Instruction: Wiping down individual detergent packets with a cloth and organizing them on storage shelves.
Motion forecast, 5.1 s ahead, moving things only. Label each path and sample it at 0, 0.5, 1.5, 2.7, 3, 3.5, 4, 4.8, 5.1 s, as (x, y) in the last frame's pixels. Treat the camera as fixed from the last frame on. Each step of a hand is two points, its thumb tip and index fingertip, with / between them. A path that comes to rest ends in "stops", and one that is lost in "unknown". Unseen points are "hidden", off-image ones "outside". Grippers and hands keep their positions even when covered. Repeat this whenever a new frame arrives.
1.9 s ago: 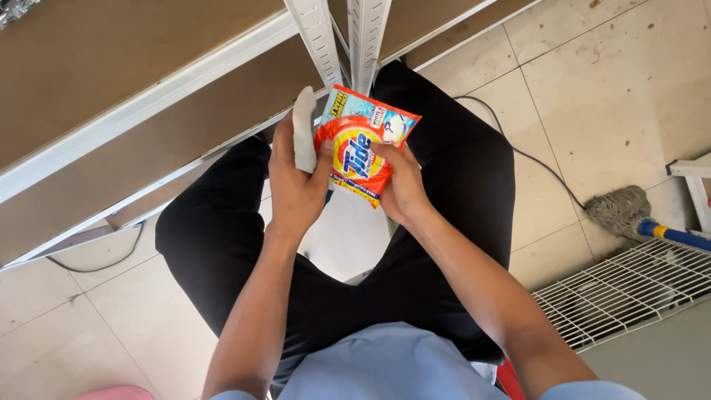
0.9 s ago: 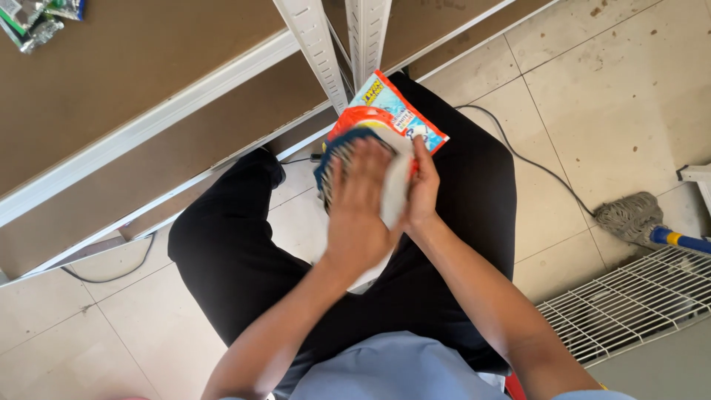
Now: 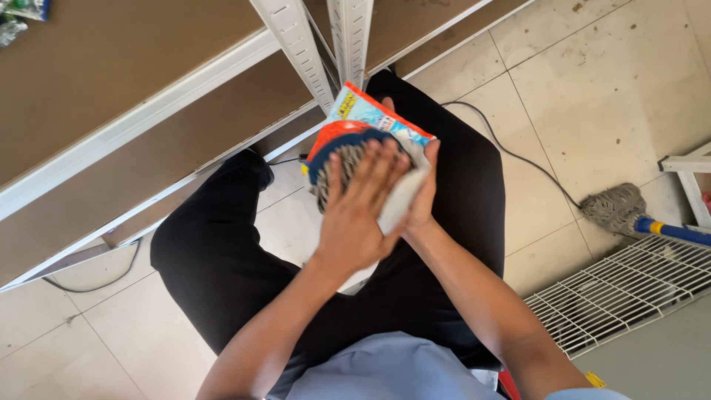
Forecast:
orange Tide detergent packet: (364, 128) (386, 169) (388, 154) (359, 168) (367, 175) (403, 152) (398, 172) (391, 200) (371, 154)
white and blue striped cloth: (369, 172) (345, 142) (336, 152) (313, 149) (335, 143) (369, 144) (375, 132) (371, 111) (401, 136)
left hand: (408, 215)/(401, 156) (378, 177)/(378, 130) (378, 179)/(350, 127) (342, 143)/(332, 112) (346, 153)/(337, 111) (405, 174)/(370, 121) (405, 150)/(373, 101) (391, 111)/(382, 75) (428, 163)/(406, 113)
right hand: (439, 139)/(384, 111) (424, 154)/(350, 145) (414, 153)/(366, 130) (386, 160)/(347, 150) (411, 142)/(351, 144) (448, 144)/(381, 120) (419, 160)/(369, 142) (427, 161)/(374, 138) (450, 152)/(396, 121)

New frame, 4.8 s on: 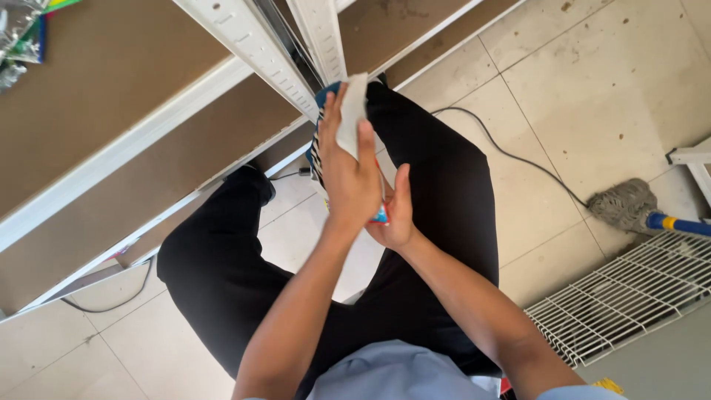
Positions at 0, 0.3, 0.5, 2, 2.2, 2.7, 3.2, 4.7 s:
orange Tide detergent packet: (379, 209) (355, 165) (341, 140) (381, 159) (372, 157) (370, 153) (375, 149) (409, 135)
white and blue striped cloth: (345, 124) (375, 146) (378, 153) (330, 213) (338, 213) (334, 213) (268, 174) (375, 155)
left hand: (363, 123)/(354, 90) (402, 170)/(378, 124) (404, 179)/(381, 131) (343, 179)/(348, 169) (354, 175)/(356, 159) (355, 183)/(355, 175) (290, 162)/(272, 138) (406, 175)/(363, 128)
right hand: (409, 169)/(359, 150) (428, 159)/(377, 132) (433, 155)/(381, 125) (429, 148)/(391, 123) (418, 145)/(385, 139) (397, 152)/(365, 146) (389, 156)/(362, 143) (405, 174)/(375, 141)

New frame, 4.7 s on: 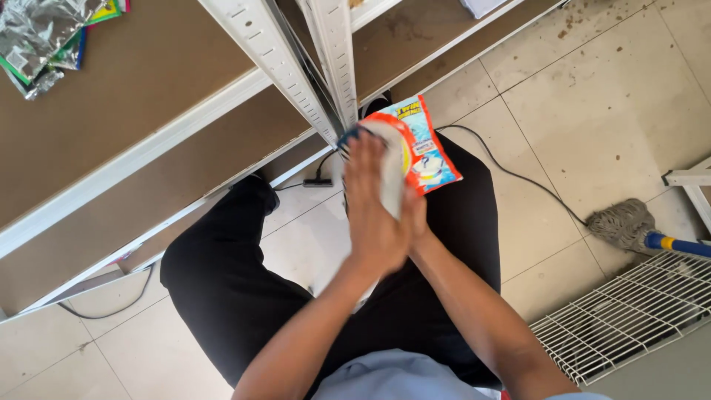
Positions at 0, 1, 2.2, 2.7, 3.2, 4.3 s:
orange Tide detergent packet: (413, 148) (382, 172) (377, 175) (398, 184) (417, 219) (391, 200)
white and blue striped cloth: (381, 164) (330, 134) (390, 256) (354, 155) (379, 165) (365, 141)
left hand: (411, 184)/(371, 139) (342, 135)/(327, 114) (384, 271)/(399, 231) (396, 173)/(361, 129) (414, 183)/(389, 134) (388, 159)/(365, 117)
right hand: (409, 184)/(380, 153) (384, 186)/(353, 169) (436, 145)/(384, 120) (400, 168)/(373, 154) (411, 168)/(381, 144) (400, 173)/(367, 147)

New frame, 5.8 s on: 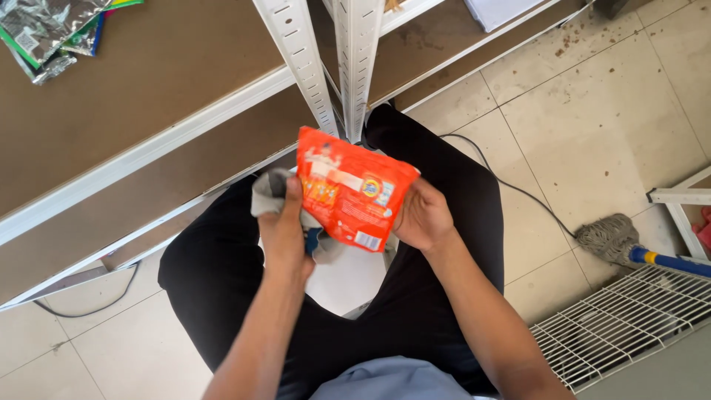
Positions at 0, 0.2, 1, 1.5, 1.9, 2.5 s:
orange Tide detergent packet: (351, 190) (363, 198) (387, 186) (375, 169) (374, 165) (384, 169)
white and blue striped cloth: (283, 206) (355, 256) (303, 204) (407, 205) (414, 204) (378, 225)
left hand: (300, 181)/(304, 177) (314, 205)/(331, 198) (338, 213)/(314, 185) (441, 232)/(420, 180) (438, 220)/(419, 171) (398, 196)/(384, 167)
right hand: (415, 169)/(375, 168) (397, 195)/(375, 175) (461, 157)/(393, 132) (430, 164)/(380, 143) (439, 162)/(376, 141) (430, 177)/(401, 125)

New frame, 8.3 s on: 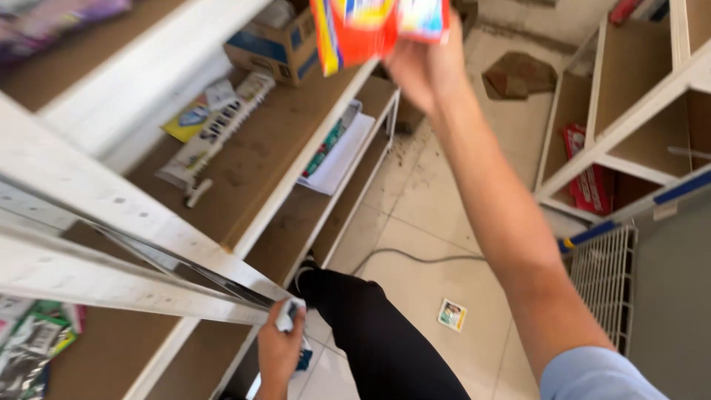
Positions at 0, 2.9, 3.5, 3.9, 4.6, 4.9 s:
white and blue striped cloth: (291, 328) (270, 323) hidden hidden (238, 368) (257, 359)
orange Tide detergent packet: hidden (308, 294) hidden hidden (277, 314) (289, 305)
small white, green and yellow sachet: (452, 314) (446, 89) outside hidden hidden hidden
left hand: (305, 308)/(295, 302) (294, 299)/(292, 290) unknown

